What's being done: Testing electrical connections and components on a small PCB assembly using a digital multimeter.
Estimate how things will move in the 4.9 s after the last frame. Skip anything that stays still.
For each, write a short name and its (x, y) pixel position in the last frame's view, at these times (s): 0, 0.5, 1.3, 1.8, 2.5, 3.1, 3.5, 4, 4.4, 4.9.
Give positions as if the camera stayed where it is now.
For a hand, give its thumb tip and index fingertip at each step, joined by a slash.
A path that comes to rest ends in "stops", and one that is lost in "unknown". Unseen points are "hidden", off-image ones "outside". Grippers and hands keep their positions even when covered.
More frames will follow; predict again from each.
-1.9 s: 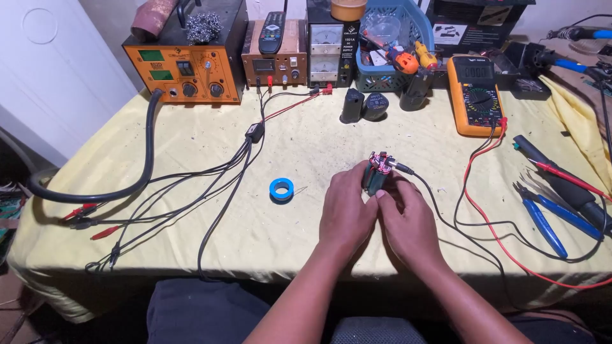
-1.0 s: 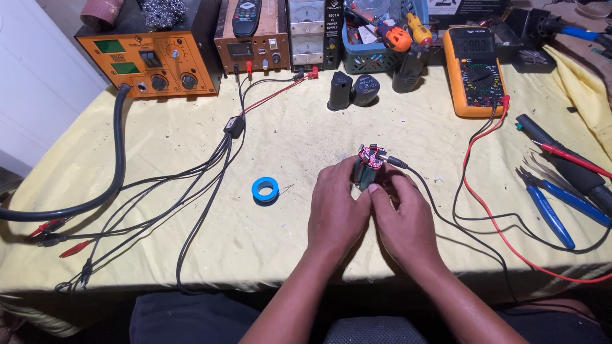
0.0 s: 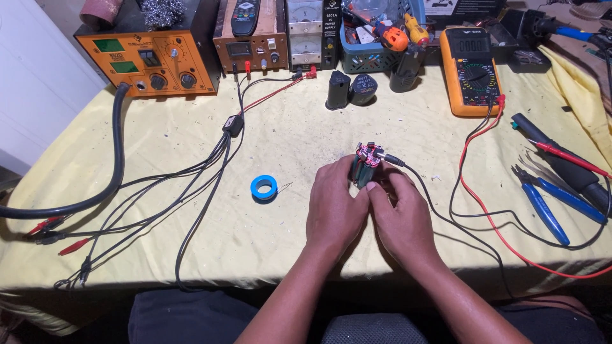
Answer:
teal battery pack with circuit board: (365, 164) (367, 166) (363, 165) (363, 166) (361, 163) (375, 165) (375, 167) stops
left hand: (370, 188)/(362, 162) (370, 187)/(363, 162) (375, 181)/(363, 165) (377, 180)/(363, 164) (379, 174)/(366, 161) (362, 172)/(365, 148) (364, 178)/(369, 150) (364, 182)/(373, 156) (363, 183)/(372, 160) (363, 184)/(373, 162)
right hand: (371, 185)/(375, 164) (370, 185)/(375, 166) (372, 178)/(372, 165) (370, 177)/(366, 163) (376, 180)/(365, 164) (372, 189)/(377, 156) (378, 192)/(380, 158) stops

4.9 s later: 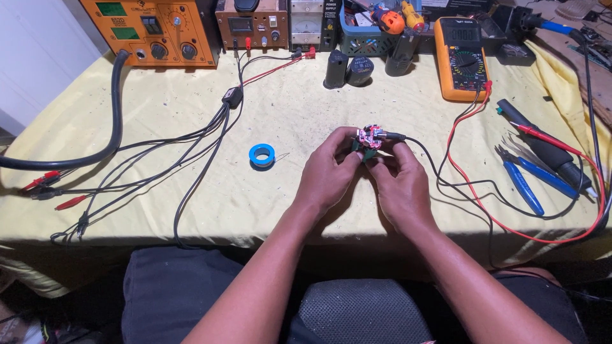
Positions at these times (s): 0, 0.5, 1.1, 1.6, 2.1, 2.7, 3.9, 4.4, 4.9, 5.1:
left hand: (357, 153)/(368, 133) (357, 153)/(368, 132) (353, 158)/(368, 134) (346, 160)/(366, 136) (348, 159)/(366, 138) (352, 160)/(366, 136) (352, 161)/(366, 136) stops

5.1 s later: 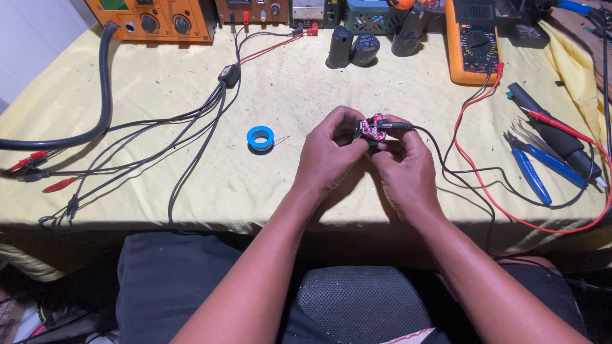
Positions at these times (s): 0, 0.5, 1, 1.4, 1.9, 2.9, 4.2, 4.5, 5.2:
teal battery pack with circuit board: (371, 132) (369, 132) (371, 132) (369, 131) (369, 132) (370, 131) (375, 120) (369, 120) (361, 123)
left hand: (361, 145)/(367, 126) (362, 145)/(367, 127) (362, 145)/(366, 129) (362, 146)/(365, 129) (363, 146)/(363, 129) (363, 145)/(364, 130) (359, 129)/(368, 109) (382, 134)/(366, 104) (371, 120)/(361, 111)
right hand: (374, 155)/(379, 120) (375, 157)/(380, 120) (368, 152)/(376, 120) (367, 148)/(375, 117) (367, 148)/(374, 118) (358, 143)/(374, 122) (362, 141)/(374, 115) (377, 144)/(376, 113) (377, 139)/(368, 121)

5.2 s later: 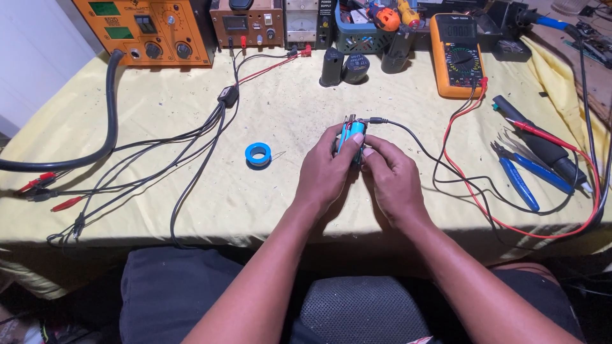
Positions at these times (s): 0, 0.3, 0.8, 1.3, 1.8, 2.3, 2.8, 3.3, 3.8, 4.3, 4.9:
left hand: (360, 134)/(352, 126) (357, 135)/(352, 128) (367, 143)/(348, 125) (366, 146)/(352, 126) (369, 153)/(354, 122) (368, 154)/(355, 122) (362, 154)/(351, 110) (361, 161)/(351, 124) (353, 159)/(347, 127) (360, 155)/(348, 136) (357, 159)/(348, 139)
right hand: (368, 151)/(358, 135) (368, 151)/(357, 137) (365, 150)/(353, 136) (368, 150)/(358, 130) (366, 152)/(358, 125) (365, 155)/(359, 129) (368, 157)/(368, 129) (373, 162)/(370, 134) (363, 202)/(362, 163) (369, 213)/(353, 195) (371, 219)/(350, 210)

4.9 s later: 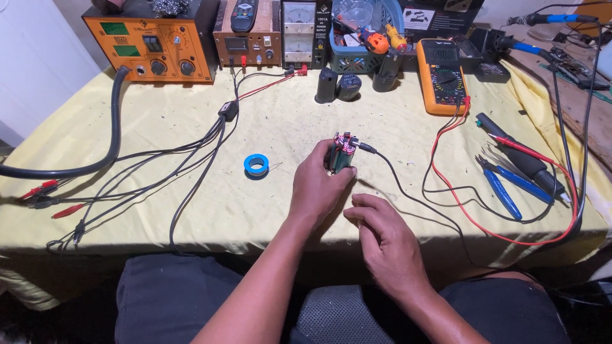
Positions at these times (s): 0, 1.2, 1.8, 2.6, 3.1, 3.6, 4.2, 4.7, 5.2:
red multimeter probe: (519, 147) (520, 143) (531, 131) (435, 163) (425, 157) (445, 120) (399, 138) (395, 138) (392, 139)
black multimeter probe: hidden hidden hidden (418, 172) (344, 189) (318, 177) stops
left hand: (351, 169)/(343, 150) (352, 170)/(343, 154) (350, 168)/(339, 141) (383, 193)/(384, 162) (358, 174)/(355, 167) (339, 165)/(340, 153) stops
right hand: (365, 225)/(345, 217) (519, 152)/(531, 145) (532, 139)/(542, 137) (439, 191)/(438, 185) (421, 178)/(425, 124) (460, 109)/(434, 113) (409, 132)/(389, 131) (403, 134)/(385, 131) (403, 135)/(385, 131)

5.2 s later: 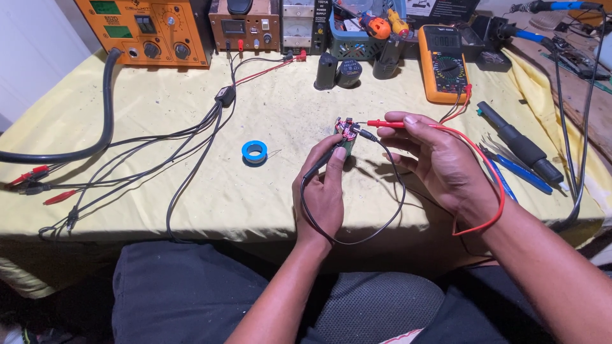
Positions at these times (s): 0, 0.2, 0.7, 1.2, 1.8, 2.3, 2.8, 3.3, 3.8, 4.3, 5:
red multimeter probe: (396, 125) (397, 125) (396, 127) (395, 126) (395, 128) (396, 127) (396, 127) (411, 114) (430, 116) (431, 121) (421, 118)
black multimeter probe: (321, 161) (321, 162) (321, 162) (321, 162) (323, 162) (322, 162) (321, 163) (313, 156) (319, 82) (327, 85) (337, 82)
left hand: (340, 151)/(345, 138) (341, 150)/(345, 138) (340, 151)/(345, 138) (340, 152)/(345, 139) (338, 146)/(343, 134) (338, 146)/(342, 133) (337, 146)/(343, 134) (330, 141)/(332, 129) (343, 86)/(350, 101) (351, 94)/(351, 110) (360, 95)/(358, 99)
right hand: (407, 120)/(388, 116) (408, 122)/(389, 117) (406, 124)/(388, 119) (403, 122)/(386, 119) (405, 125)/(387, 119) (406, 125)/(387, 118) (405, 126)/(387, 119) (424, 109)/(404, 102) (445, 108)/(418, 109) (444, 113)/(418, 115) (433, 110)/(410, 111)

